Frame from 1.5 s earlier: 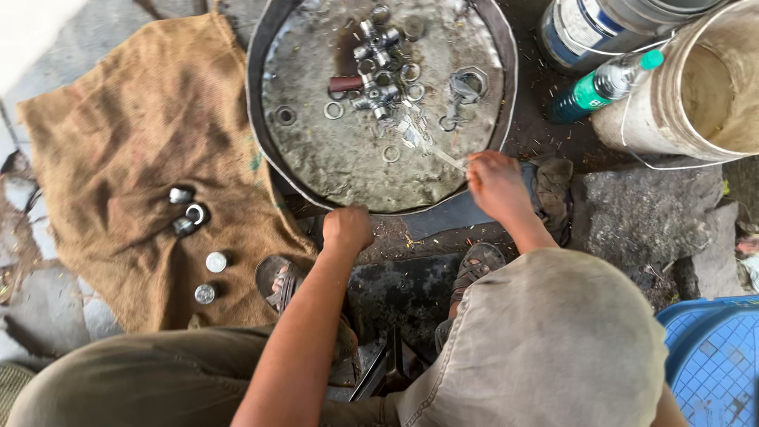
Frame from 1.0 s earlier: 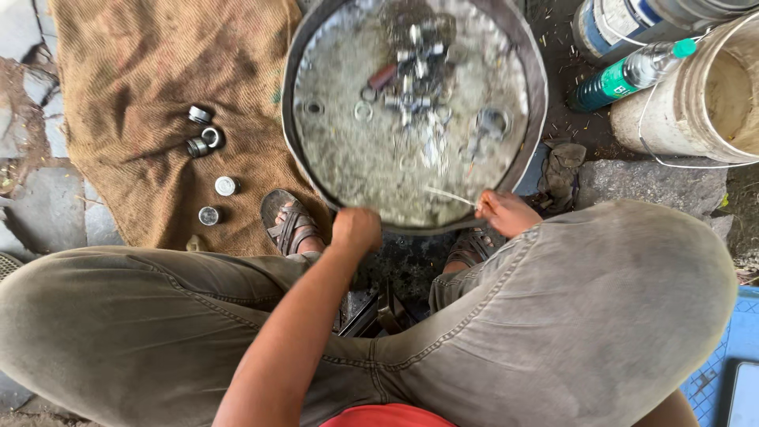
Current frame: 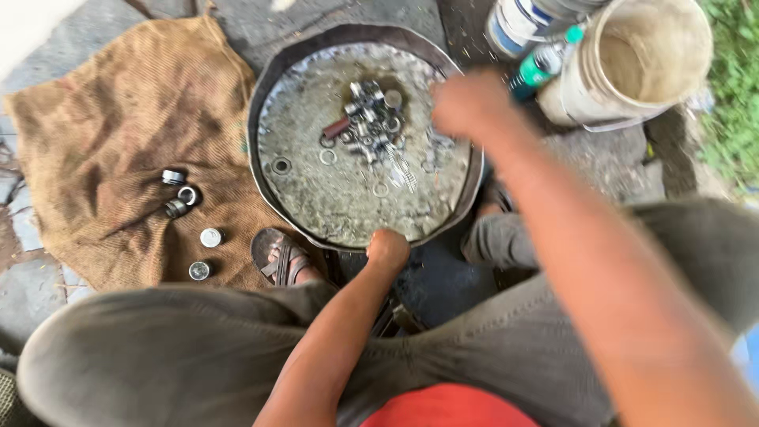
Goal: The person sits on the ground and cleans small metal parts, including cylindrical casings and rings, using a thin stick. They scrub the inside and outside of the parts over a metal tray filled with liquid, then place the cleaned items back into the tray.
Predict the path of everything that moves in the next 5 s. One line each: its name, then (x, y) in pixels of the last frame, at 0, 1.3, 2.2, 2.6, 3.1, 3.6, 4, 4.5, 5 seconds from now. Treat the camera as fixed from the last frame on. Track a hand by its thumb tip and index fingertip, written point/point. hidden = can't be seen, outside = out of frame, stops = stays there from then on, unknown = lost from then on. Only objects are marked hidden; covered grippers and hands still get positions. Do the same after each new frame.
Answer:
round metal tray: (365, 139) (378, 150) stops
thin stick: hidden (415, 83) (438, 50) (435, 104) (437, 111) (431, 132) (428, 129) (434, 116) (434, 106)
cylindrical metal bearing cup: hidden (354, 107) (309, 101) (370, 118) (387, 133) (389, 134) (386, 131) (390, 133) (393, 134)
left hand: (397, 251)/(392, 252) (352, 77)/(360, 87) (272, 76)/(323, 102) (341, 85)/(385, 117) (371, 101)/(405, 125) (374, 101)/(404, 127) (372, 98)/(402, 130) (376, 97)/(408, 126) (376, 103)/(409, 129)
right hand: (449, 108)/(446, 99) (432, 96)/(433, 94) (469, 61)/(476, 54) (473, 116)/(480, 98) (413, 124)/(406, 108) (414, 138)/(400, 118) (409, 133)/(399, 115) (408, 123)/(401, 107) (406, 122)/(399, 105)

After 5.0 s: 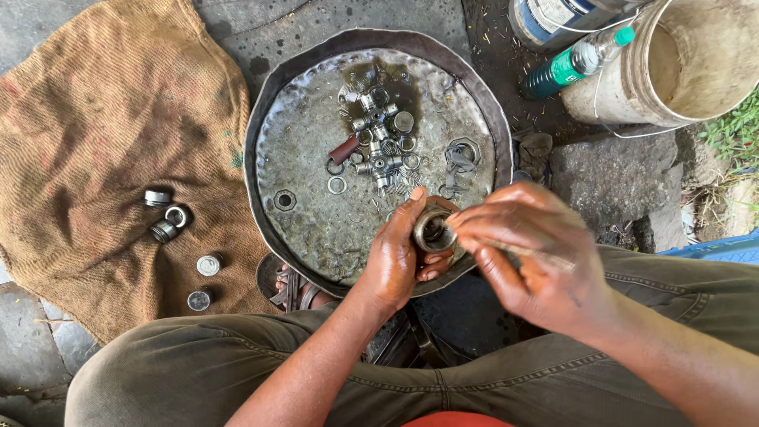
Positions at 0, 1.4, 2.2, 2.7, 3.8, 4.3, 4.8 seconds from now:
thin stick: (506, 246) (509, 254) (506, 272) (505, 269) (497, 287) (502, 282) (503, 279)
left hand: (415, 192)/(452, 224) (397, 187)/(435, 190) (412, 194)/(437, 196) (413, 187)/(445, 204) (406, 205)/(448, 202) (404, 214)/(449, 210) (403, 213)/(446, 199)
right hand: (466, 251)/(464, 240) (469, 247)/(464, 237) (476, 251)/(465, 241) (474, 251)/(466, 244) (479, 269)/(469, 259) (478, 269)/(468, 255) (477, 260)/(467, 250)

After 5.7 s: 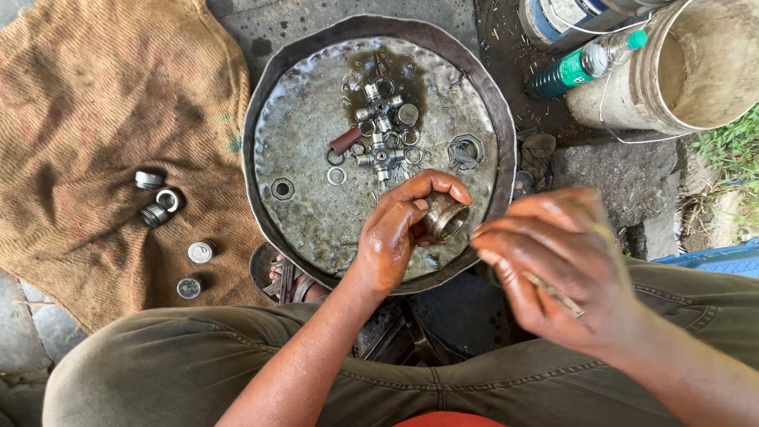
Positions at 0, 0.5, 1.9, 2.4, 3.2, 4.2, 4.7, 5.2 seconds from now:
thin stick: (522, 273) (604, 238) (592, 307) (516, 319) (507, 321) (495, 345) (505, 321) (511, 307)
cylindrical metal bearing cup: (445, 217) (430, 206) (440, 250) (450, 261) (455, 259) stops
left hand: (416, 208)/(457, 200) (429, 186)/(441, 186) (436, 208)/(469, 241) (446, 221)/(475, 247) (447, 216)/(479, 250) (440, 216)/(474, 248) (431, 210)/(472, 238) (432, 211)/(471, 241)
right hand: (491, 256)/(479, 243) (553, 237)/(545, 225) (537, 305)/(527, 282) (485, 307)/(468, 284) (487, 302)/(469, 283) (487, 318)/(457, 295) (497, 304)/(466, 275) (481, 286)/(463, 273)

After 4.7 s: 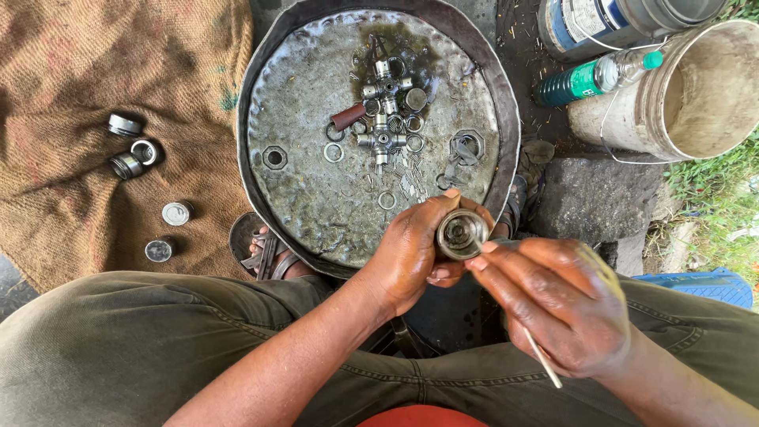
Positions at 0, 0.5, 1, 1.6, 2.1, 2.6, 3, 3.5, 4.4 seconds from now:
thin stick: (517, 313) (526, 299) (532, 295) (517, 322) (512, 329) (504, 331) (521, 322) (532, 298) (537, 280)
right hand: (506, 296)/(484, 260) (493, 275)/(482, 258) (490, 269)/(489, 254) (489, 299)/(474, 276) (500, 322)/(472, 282) (500, 326)/(470, 281) (496, 297)/(473, 272) (493, 262)/(491, 256) (500, 254)/(493, 252)

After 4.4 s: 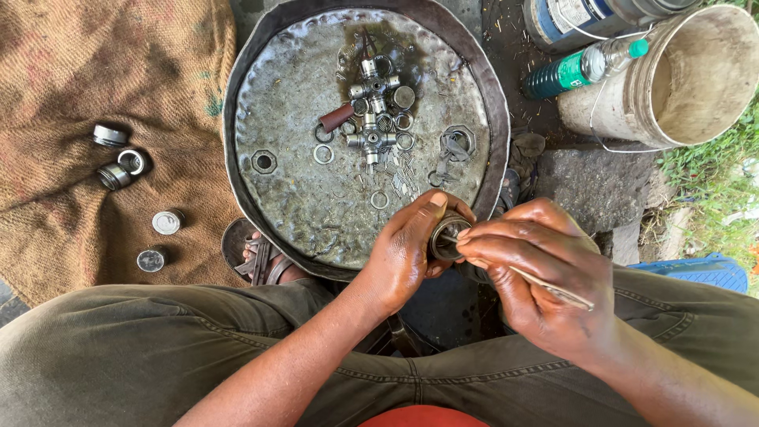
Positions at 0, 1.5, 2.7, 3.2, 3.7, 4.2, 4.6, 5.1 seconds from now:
thin stick: (519, 272) (518, 298) (537, 294) (525, 307) (505, 302) (526, 299) (525, 277) (522, 268)
left hand: (435, 190)/(468, 218) (440, 191)/(473, 236) (445, 197)/(477, 247) (443, 194)/(476, 243) (439, 194)/(471, 242) (442, 197)/(472, 242) (432, 186)/(468, 218) (430, 187)/(457, 207)
right hand: (482, 247)/(475, 246) (480, 271)/(474, 263) (491, 275)/(481, 266) (476, 276)/(469, 268) (475, 275)/(472, 263) (480, 273)/(474, 258) (485, 259)/(477, 248) (499, 246)/(481, 238)

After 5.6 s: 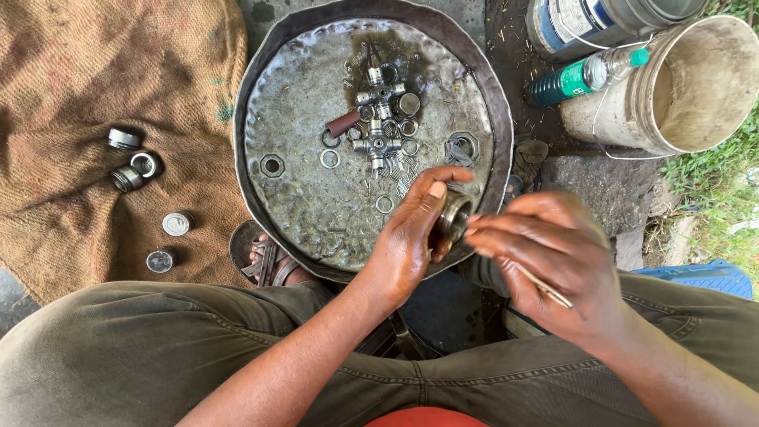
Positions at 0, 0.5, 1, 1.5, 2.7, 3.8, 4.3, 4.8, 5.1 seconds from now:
thin stick: (515, 263) (546, 257) (538, 279) (534, 276) (528, 280) (528, 271) (521, 282) stops
cylindrical metal bearing cup: (454, 217) (454, 213) (453, 218) (457, 223) (453, 222) (453, 240) stops
left hand: (436, 180)/(467, 185) (446, 179)/(466, 199) (448, 174)/(460, 212) (454, 176)/(461, 218) (449, 174)/(461, 222) (446, 184)/(452, 227) (447, 190)/(448, 219) (452, 190)/(452, 202) (447, 183)/(454, 234)
right hand: (505, 249)/(482, 237) (521, 245)/(503, 231) (517, 253)/(493, 239) (517, 269)/(488, 242) (509, 265)/(487, 246) (496, 265)/(486, 264) (490, 267)/(479, 260) (502, 262)/(485, 258) (501, 274)/(480, 258)

